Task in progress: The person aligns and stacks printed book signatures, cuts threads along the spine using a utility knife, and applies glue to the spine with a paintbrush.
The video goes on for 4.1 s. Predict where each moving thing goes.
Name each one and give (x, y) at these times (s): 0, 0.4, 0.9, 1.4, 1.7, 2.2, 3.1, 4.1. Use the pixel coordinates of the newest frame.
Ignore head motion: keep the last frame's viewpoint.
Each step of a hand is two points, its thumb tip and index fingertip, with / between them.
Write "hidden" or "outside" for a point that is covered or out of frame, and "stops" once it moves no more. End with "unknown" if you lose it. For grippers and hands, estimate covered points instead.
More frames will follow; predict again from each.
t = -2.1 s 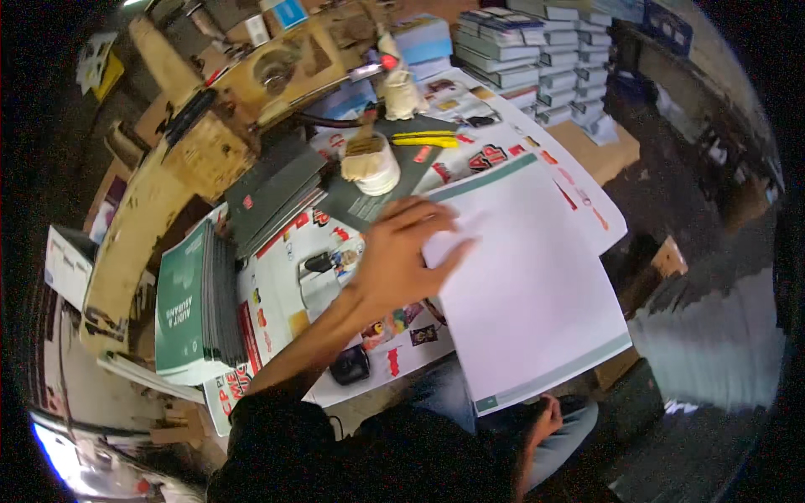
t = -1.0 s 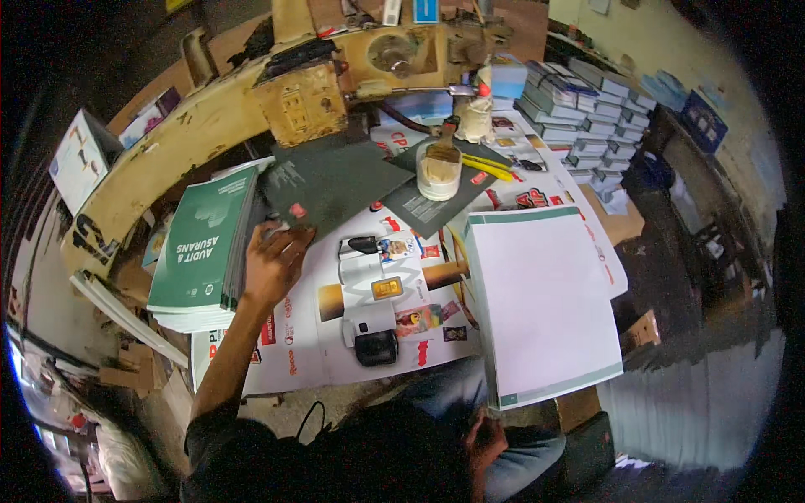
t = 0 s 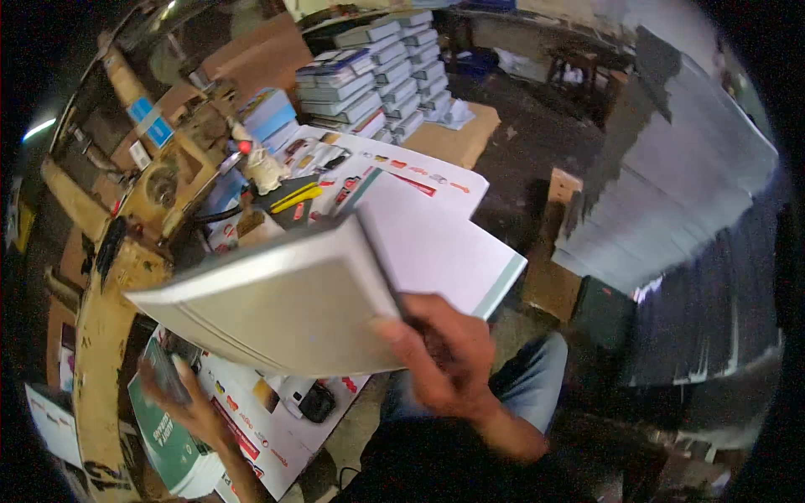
stack of white book signatures with green borders: (447, 251) (447, 251) (447, 251) (447, 251) (447, 251) (447, 251) (411, 311) (403, 283)
dark gray folded cover with tan panels: (277, 302) (404, 264) (402, 266) (397, 270) (395, 270) (414, 266) (432, 282) (428, 279)
left hand: (177, 361)/(144, 359) (301, 214)/(296, 211) (354, 217)/(338, 206) (357, 224)/(345, 209) (351, 225)/(332, 212) (353, 220)/(337, 212) (369, 257)/(353, 260) (391, 263)/(376, 243)
right hand: (379, 338)/(373, 306) (483, 299)/(478, 287) (492, 299)/(494, 294) (505, 300)/(503, 295) (493, 294)/(502, 294) (494, 299)/(513, 310) (495, 341)/(489, 334) (483, 338)/(494, 339)

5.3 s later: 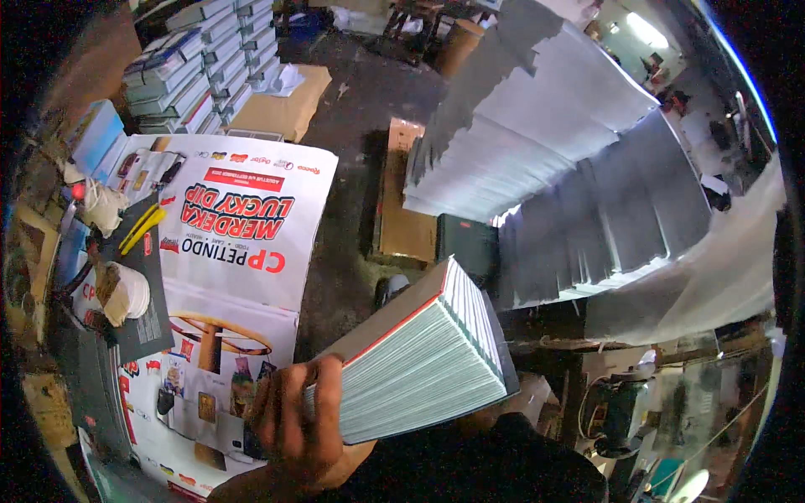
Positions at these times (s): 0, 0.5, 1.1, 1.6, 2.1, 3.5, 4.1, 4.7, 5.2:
stack of white book signatures with green borders: (415, 358) (392, 259) (487, 134) (413, 50) (378, 13) (250, 129) (240, 140) (240, 140) (247, 139)
dark gray folded cover with tan panels: (501, 346) (419, 255) hidden hidden hidden (242, 123) (233, 137) (234, 137) (240, 136)
left hand: (362, 389)/(331, 359) (371, 277)/(305, 233) (485, 152)/(410, 87) (406, 46)/(351, 28) outside/(319, 5) (252, 171)/(243, 185) (243, 174)/(233, 186) (245, 177)/(237, 195) (283, 194)/(275, 207)
right hand: (424, 355)/(420, 336) (437, 333)/(428, 318) (515, 228)/(494, 216) (498, 154)/(486, 155) (459, 80)/(453, 87) (274, 121)/(272, 126) (264, 136)/(263, 138) (263, 136)/(265, 139) (296, 119)/(296, 116)

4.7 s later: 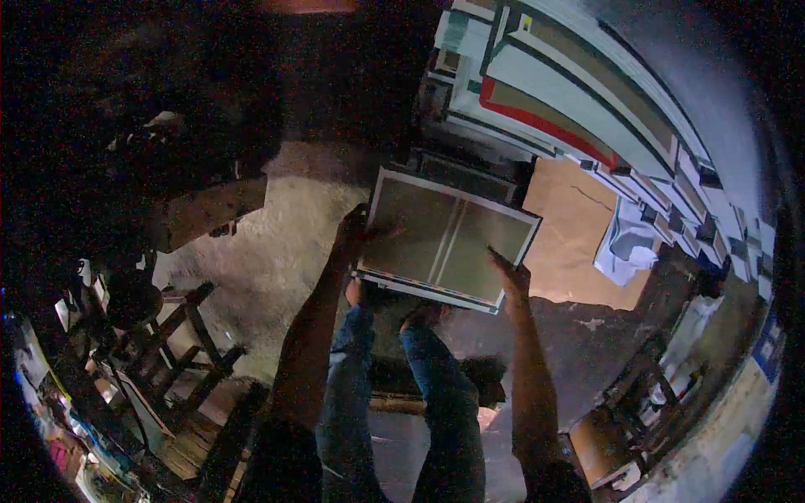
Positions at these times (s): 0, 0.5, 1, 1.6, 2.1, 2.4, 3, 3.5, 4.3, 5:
stack of white book signatures with green borders: (444, 249) (427, 283) (427, 283) (427, 283) (427, 283) (427, 283) hidden hidden hidden hidden
dark gray folded cover with tan panels: (449, 239) (434, 270) (434, 270) (434, 270) (434, 270) (434, 270) hidden hidden hidden hidden
dark gray folded cover with red logo: hidden hidden hidden hidden hidden hidden hidden (39, 365) (100, 405) (161, 448)
left hand: (392, 231)/(372, 205) (339, 319)/(322, 302) (279, 459)/(279, 459) (62, 379)/(58, 377) (60, 338)/(43, 318) (60, 338)/(43, 321) (65, 353)/(45, 328) (40, 344)/(46, 333) (83, 386)/(78, 370) (73, 349)/(62, 334)
right hand: (493, 256)/(492, 251) (513, 322)/(527, 314) (431, 394)/(436, 385) (169, 471)/(176, 466) (177, 467)/(188, 478) (108, 420)/(109, 417) unknown

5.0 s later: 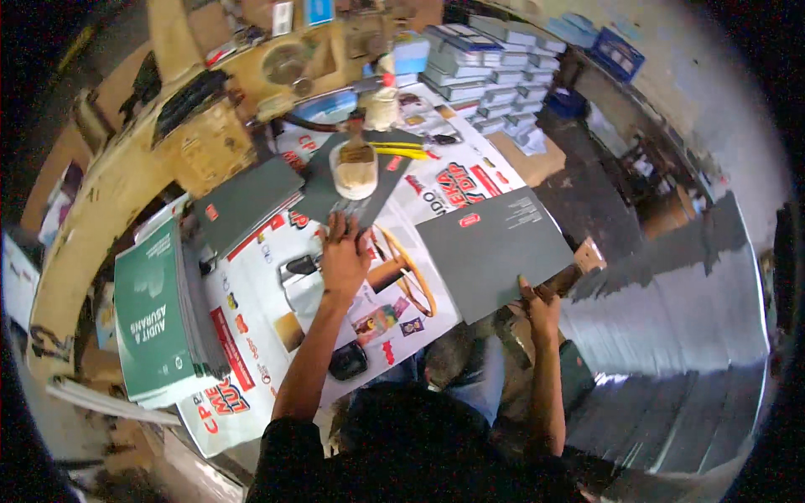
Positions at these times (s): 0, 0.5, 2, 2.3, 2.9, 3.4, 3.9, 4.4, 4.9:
dark gray folded cover with red logo: (494, 251) (501, 235) (490, 237) stops
bundle of green Audit & Asurans signatures: (153, 311) (153, 311) (311, 344) (315, 345) (324, 347) (330, 348) (328, 347) (328, 333) (371, 277)
bundle of green Audit & Asurans signatures: hidden hidden (173, 318) (172, 323) (172, 333) (179, 324) (174, 335) (179, 372) (212, 389)
left hand: (364, 238)/(353, 218) (352, 237)/(345, 215) (176, 377)/(159, 383) (186, 377)/(159, 394) (207, 365)/(187, 394) (236, 363)/(231, 368) (198, 389)/(201, 388) (150, 418)/(158, 419) (179, 455)/(139, 452)
right hand: (524, 280)/(522, 289) (535, 270)/(534, 278) (399, 370)/(401, 351) (406, 361)/(419, 339) (401, 348)/(415, 329) (406, 344)/(413, 329) (411, 345)/(416, 329) (375, 310)/(384, 297) (482, 297)/(507, 260)

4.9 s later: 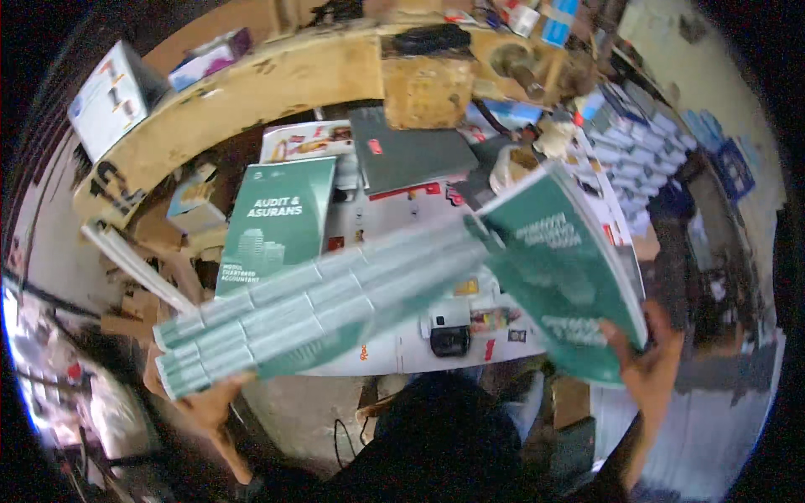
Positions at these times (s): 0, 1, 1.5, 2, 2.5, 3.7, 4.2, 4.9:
bundle of green Audit & Asurans signatures: (563, 277) (464, 308) (450, 299) (458, 276) (451, 271) (452, 220) (431, 297) (425, 295)
bundle of green Audit & Asurans signatures: (321, 308) (457, 346) (442, 335) (455, 312) (451, 306) (443, 256) (414, 348) (412, 334)
left hand: (240, 356)/(187, 331) (350, 318)/(309, 283) (332, 332)/(299, 304) (349, 323)/(332, 301) (397, 325)/(375, 296) (380, 279)/(345, 241) (357, 317)/(326, 277) (375, 309)/(351, 282)
right hand: (608, 331)/(634, 312) (568, 376)/(606, 296) (536, 334)/(579, 285) (541, 329)/(589, 251) (483, 339)/(495, 222) (476, 325)/(515, 275) (494, 317)/(516, 283) (480, 336)/(520, 283)

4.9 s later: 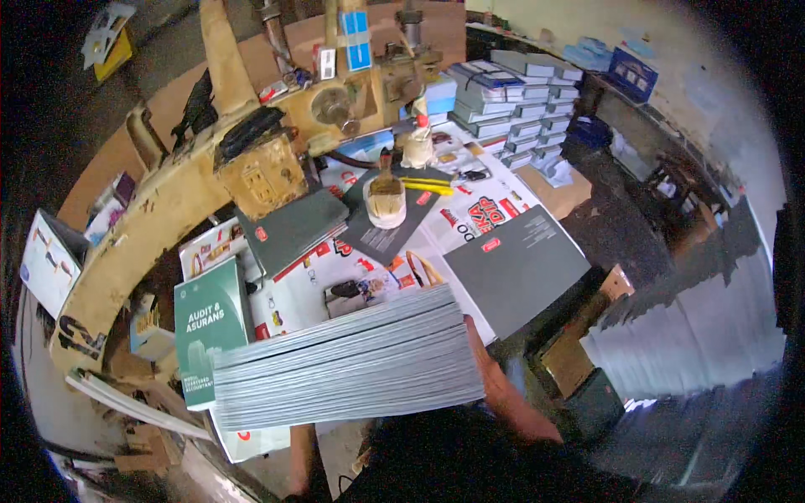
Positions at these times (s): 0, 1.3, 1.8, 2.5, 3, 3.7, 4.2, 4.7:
bundle of green Audit & Asurans signatures: (346, 346) (332, 270) (337, 299) (338, 292) (361, 332) (385, 400) (380, 402) (366, 346)
bundle of green Audit & Asurans signatures: (350, 384) (337, 318) (342, 336) (343, 328) (374, 372) hidden hidden (359, 319)
left hand: (314, 374)/(284, 359) (307, 363)/(279, 350) (299, 365)/(262, 345) (317, 353)/(286, 337) (266, 410)/(289, 381) (309, 432)/(297, 402) (330, 421)/(311, 392) (313, 393)/(286, 378)
right hand: (406, 362)/(427, 298) (403, 356)/(413, 296) (394, 370)/(410, 310) (387, 384)/(416, 314) (384, 351)/(371, 321) (493, 373)/(483, 369) (445, 431)/(443, 399) (442, 355)/(447, 315)

